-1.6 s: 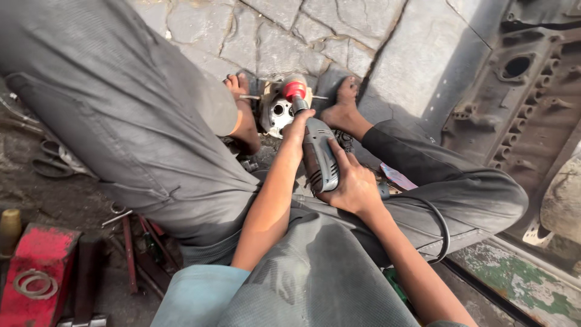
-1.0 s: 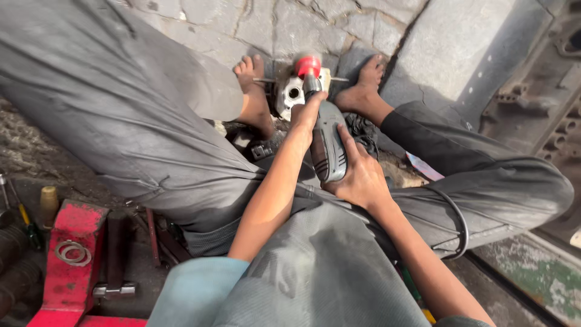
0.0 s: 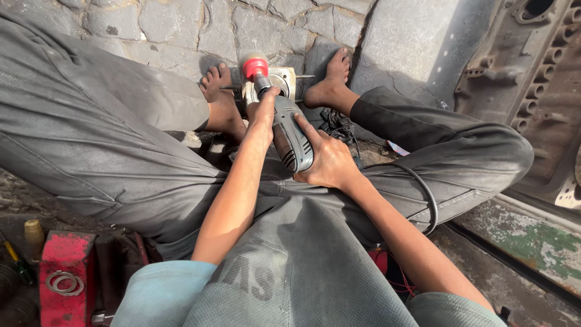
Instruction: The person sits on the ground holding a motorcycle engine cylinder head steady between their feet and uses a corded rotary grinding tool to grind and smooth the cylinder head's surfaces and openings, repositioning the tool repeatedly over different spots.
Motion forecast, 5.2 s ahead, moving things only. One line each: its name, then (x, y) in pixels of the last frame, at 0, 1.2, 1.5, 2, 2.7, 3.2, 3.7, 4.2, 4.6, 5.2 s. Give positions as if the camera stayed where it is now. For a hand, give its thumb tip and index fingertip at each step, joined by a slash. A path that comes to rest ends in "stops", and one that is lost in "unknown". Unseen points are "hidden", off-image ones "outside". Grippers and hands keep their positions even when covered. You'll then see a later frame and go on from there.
grey corded drill with red wire cup brush: (287, 128) (297, 131) (286, 134) (308, 125) (317, 141) (311, 125) (302, 125) (308, 124) (320, 120) (326, 125)
left hand: (280, 80)/(280, 94) (295, 84)/(292, 100) (275, 84)/(278, 99) (289, 80)/(296, 97) (288, 129)/(296, 115) (286, 106)/(289, 100) (282, 101)/(282, 96) (284, 103)/(284, 96) (284, 101)/(287, 92) (289, 101)/(293, 98)
right hand: (298, 178)/(299, 113) (301, 181)/(311, 117) (298, 183)/(297, 117) (316, 168)/(320, 109) (334, 151)/(329, 149) (324, 135)/(324, 136) (309, 147)/(312, 124) (320, 137)/(321, 138) (348, 118)/(326, 137) (357, 116)/(326, 133)

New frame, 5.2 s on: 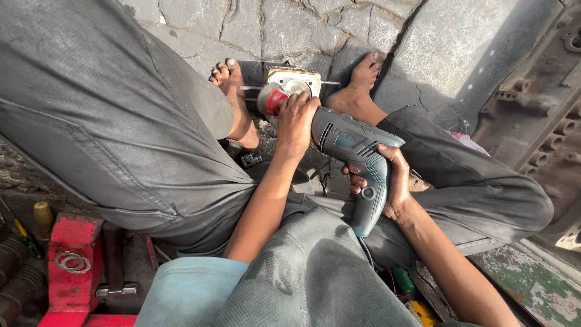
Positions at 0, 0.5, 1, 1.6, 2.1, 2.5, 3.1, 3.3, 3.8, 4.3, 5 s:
grey corded drill with red wire cup brush: (347, 142) (346, 151) (348, 149) (344, 159) (340, 148) (340, 147) (341, 142) (341, 141) (342, 142) stops
left hand: (311, 109)/(315, 105) (308, 124)/(312, 121) (313, 117)/(314, 115) (308, 137)/(312, 130) (300, 123)/(303, 113) (300, 123)/(302, 117) (306, 112)/(306, 106) (305, 108)/(307, 101) (306, 112)/(307, 105) (307, 110)/(308, 103) (304, 120)/(307, 115)
right hand: (382, 144)/(346, 152) (384, 152)/(348, 161) (385, 150)/(350, 160) (379, 156)/(354, 172) (376, 149)/(347, 160) (376, 146)/(345, 159) (379, 142)/(348, 154) stops

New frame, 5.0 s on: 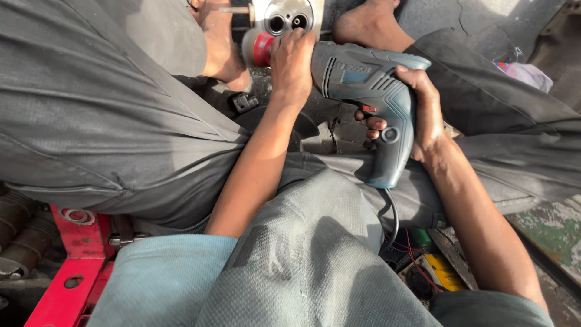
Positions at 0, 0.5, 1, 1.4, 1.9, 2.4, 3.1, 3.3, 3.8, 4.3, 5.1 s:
grey corded drill with red wire cup brush: (356, 77) (352, 76) (354, 86) (352, 79) (353, 78) (356, 104) (349, 139) (336, 135) (323, 147) (350, 140) (361, 122)
left hand: (306, 47)/(310, 41) (301, 47)/(305, 42) (297, 65)/(311, 51) (297, 54)/(306, 44) (298, 50)/(307, 41) (309, 85)/(325, 75) (334, 101)/(341, 96) (317, 100)/(324, 90) (305, 119)/(304, 107) (324, 100)/(325, 90) (328, 81)/(328, 70)
right hand: (403, 66)/(357, 86) (400, 66)/(354, 89) (401, 73)/(356, 93) (399, 68)/(354, 91) (398, 67)/(356, 89) (402, 97)/(363, 117) (338, 185)/(368, 133) (331, 177)/(353, 122) (325, 186)/(336, 127) (363, 187)/(367, 138) (406, 145)/(376, 145)

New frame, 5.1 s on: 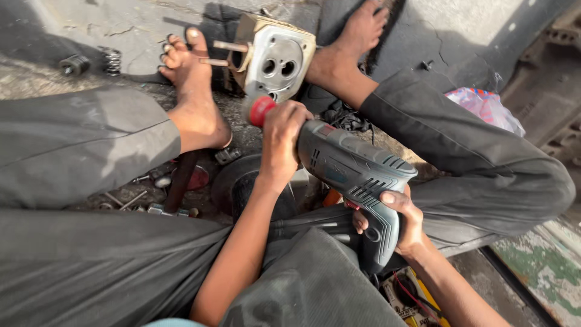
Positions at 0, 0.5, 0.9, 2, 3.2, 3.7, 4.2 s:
grey corded drill with red wire cup brush: (343, 168) (342, 162) (347, 152) (364, 242) (325, 174) (335, 159) (349, 158)
left hand: (309, 124)/(309, 115) (308, 126)/(307, 115) (311, 116)/(315, 105) (339, 176)/(344, 172) (290, 134)/(293, 121) (301, 119)/(307, 111) (315, 118)/(322, 111)
right hand: (386, 198)/(359, 187) (382, 195)/(357, 186) (389, 176)/(358, 180) (369, 319)/(401, 262) (345, 234)/(351, 199) (346, 219)/(355, 187) (362, 210)/(364, 187)

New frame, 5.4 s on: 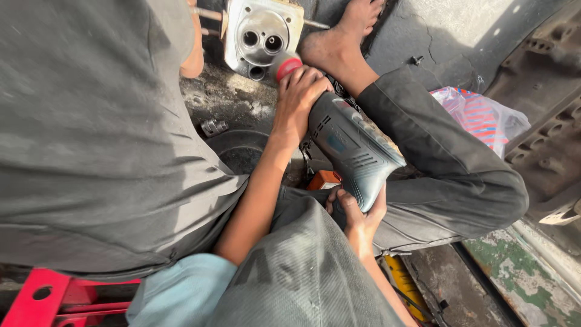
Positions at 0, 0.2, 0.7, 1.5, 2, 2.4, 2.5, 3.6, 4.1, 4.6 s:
grey corded drill with red wire cup brush: (347, 141) (345, 139) (349, 133) (350, 136) (353, 133) (352, 144) (358, 153) (326, 156) (312, 150) (314, 150)
left hand: (321, 98)/(326, 92) (322, 93)/(327, 88) (325, 90)/(332, 81) (320, 88)/(328, 81) (327, 79)/(335, 73) (322, 96)/(332, 82) (319, 105)/(331, 85) (307, 100)/(321, 112) (291, 97)/(312, 114) (300, 95)/(321, 116)
right hand: (342, 191)/(354, 178) (342, 186)/(350, 170) (343, 183)/(359, 160) (349, 188)/(352, 176) (353, 180)/(353, 169) (350, 197)/(358, 178) (352, 213)/(369, 191) (333, 216)/(362, 151) (326, 219)/(352, 153) (307, 218)/(349, 159)

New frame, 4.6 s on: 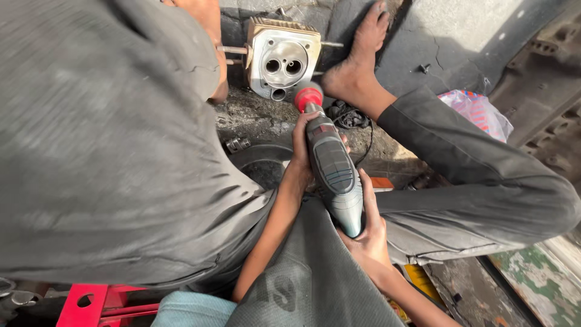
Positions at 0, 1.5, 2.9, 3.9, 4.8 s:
grey corded drill with red wire cup brush: (331, 162) (352, 151) (393, 121) (385, 117) (391, 129)
left hand: (315, 111)/(335, 128) (324, 98)/(348, 112) (330, 102)/(324, 73) (354, 79)/(355, 71) (357, 86)/(361, 74)
right hand: (329, 225)/(364, 169) (360, 199)/(365, 179) (391, 186)/(429, 128) (390, 177)/(408, 143) (400, 183)/(403, 160)

